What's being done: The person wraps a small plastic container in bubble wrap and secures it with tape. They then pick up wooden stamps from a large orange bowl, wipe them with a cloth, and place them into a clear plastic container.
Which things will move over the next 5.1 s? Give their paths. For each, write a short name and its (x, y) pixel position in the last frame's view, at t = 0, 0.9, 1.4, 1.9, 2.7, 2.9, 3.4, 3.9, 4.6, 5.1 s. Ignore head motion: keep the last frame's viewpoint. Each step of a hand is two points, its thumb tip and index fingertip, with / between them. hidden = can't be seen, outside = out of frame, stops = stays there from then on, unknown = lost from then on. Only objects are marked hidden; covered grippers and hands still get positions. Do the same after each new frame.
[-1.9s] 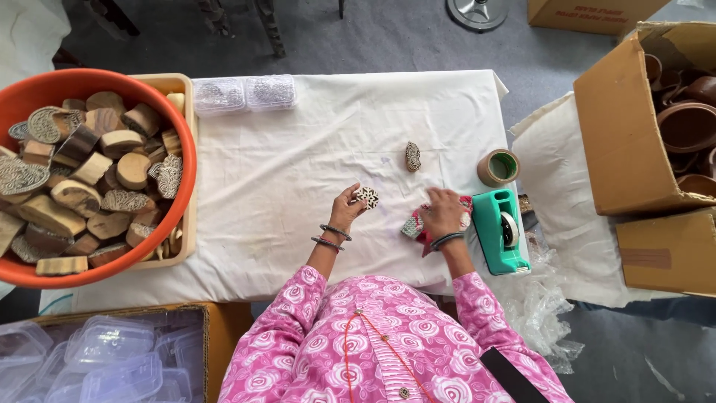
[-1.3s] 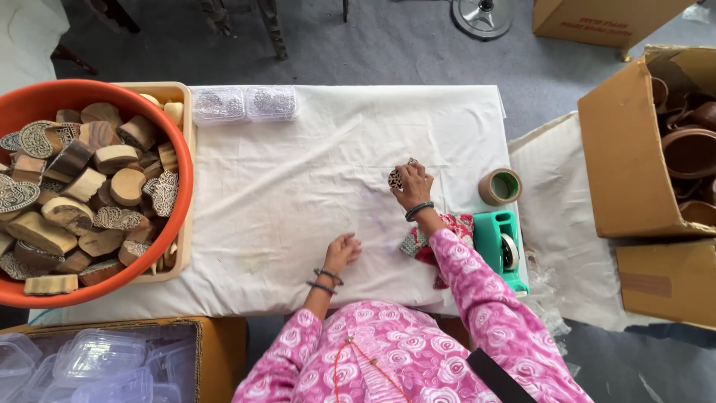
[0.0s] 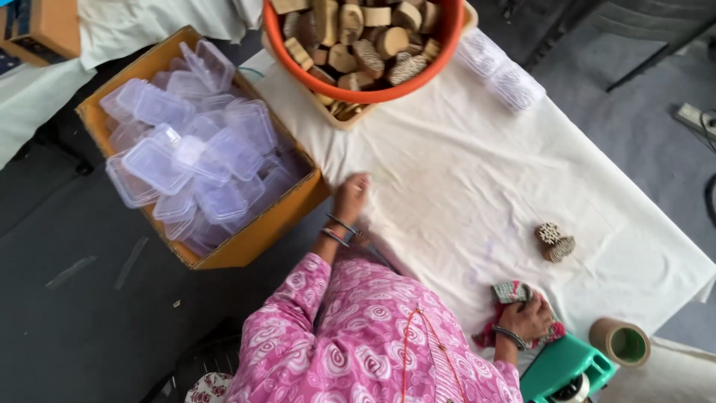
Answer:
red patterned cloth: (512, 305) (513, 310) (522, 311) (515, 311) (510, 308) (519, 311) (496, 291) (502, 272) (497, 264) (504, 262)
clear plastic container with hinged lid: hidden hidden (246, 158) (233, 166) (358, 179) (458, 225) (488, 253) (486, 251) (498, 251) (497, 249)
left hand: (368, 182)/(367, 175) (254, 142)/(258, 115) (259, 150)/(241, 123) (233, 159)/(208, 145) (352, 171)/(351, 150) (449, 210)/(453, 195) (476, 232)/(475, 232) (480, 235)/(479, 238) (468, 262)/(502, 219) (472, 263)/(501, 225)
right hand: (521, 300)/(533, 293) (523, 306)/(533, 298) (520, 309)/(536, 300) (515, 309)/(531, 299) (505, 297)/(532, 306) (520, 307)/(536, 308) (486, 273)/(532, 264) (504, 253)/(535, 252) (496, 267)/(510, 250) (502, 267)/(519, 251)

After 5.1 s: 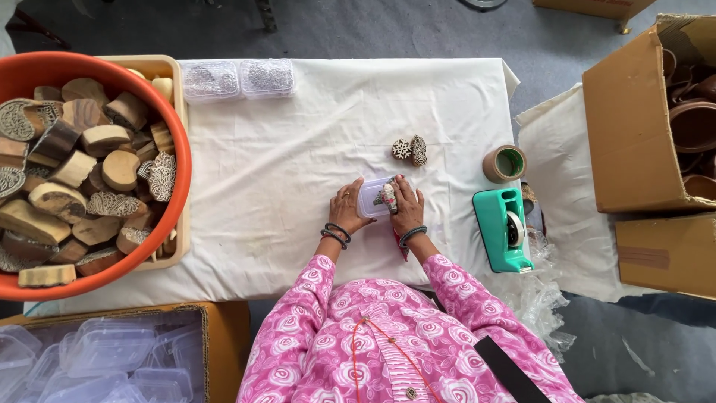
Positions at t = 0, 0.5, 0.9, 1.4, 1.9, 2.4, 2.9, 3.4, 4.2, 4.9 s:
red patterned cloth: (390, 201) (365, 207) (394, 194) (410, 200) (368, 203) (437, 213) (448, 202) (448, 202) (434, 202) (380, 187)
clear plastic container with hinged lid: (378, 197) (387, 191) (378, 193) (383, 189) (390, 188) (388, 188) (387, 189) (382, 184) (371, 196) (374, 201)
left hand: (376, 223)/(361, 179) (372, 212)/(360, 180) (377, 216)/(361, 179) (379, 210)/(361, 175) (375, 214)/(357, 173) (381, 213)/(361, 173) (375, 213)/(353, 168) (378, 200)/(352, 167) (347, 183)/(353, 182) (359, 183)/(365, 169)
right hand: (394, 204)/(391, 182) (370, 215)/(361, 191) (399, 194)/(391, 172) (411, 189)/(405, 169) (377, 210)/(364, 189) (446, 214)/(451, 182) (401, 210)/(399, 175) (404, 155)/(407, 164) (441, 206)/(435, 188) (393, 185)/(390, 165)

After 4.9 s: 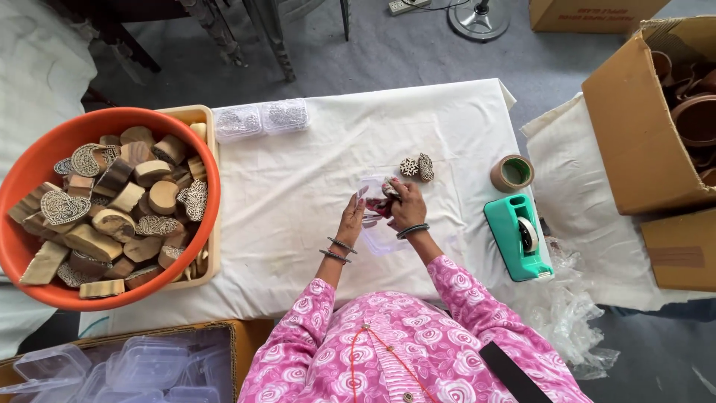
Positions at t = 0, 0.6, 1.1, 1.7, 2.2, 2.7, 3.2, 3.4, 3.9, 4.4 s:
red patterned cloth: (384, 201) (370, 215) (387, 195) (370, 186) (352, 190) (397, 191) (359, 211) (367, 208) (371, 210) (370, 213)
clear plastic container with hinged lid: (379, 215) (375, 217) (377, 212) (371, 204) (360, 186) (361, 189) (362, 184) (361, 182) (354, 185) (370, 184)
left hand: (363, 199)/(369, 187) (353, 199)/(358, 188) (355, 196)/(367, 188) (350, 180)/(363, 184) (337, 167)/(351, 161) (335, 173)/(347, 169) (336, 175)/(351, 176) (337, 179)/(351, 185) (329, 187)/(344, 192) (349, 165)/(354, 177)
right hand: (397, 199)/(392, 181) (376, 219)/(365, 207) (396, 196)/(391, 182) (385, 185)/(381, 166) (353, 197)/(346, 181) (408, 188)/(402, 182) (363, 224)/(350, 209) (376, 215)/(365, 201) (378, 203)/(374, 189) (370, 217)/(372, 209)

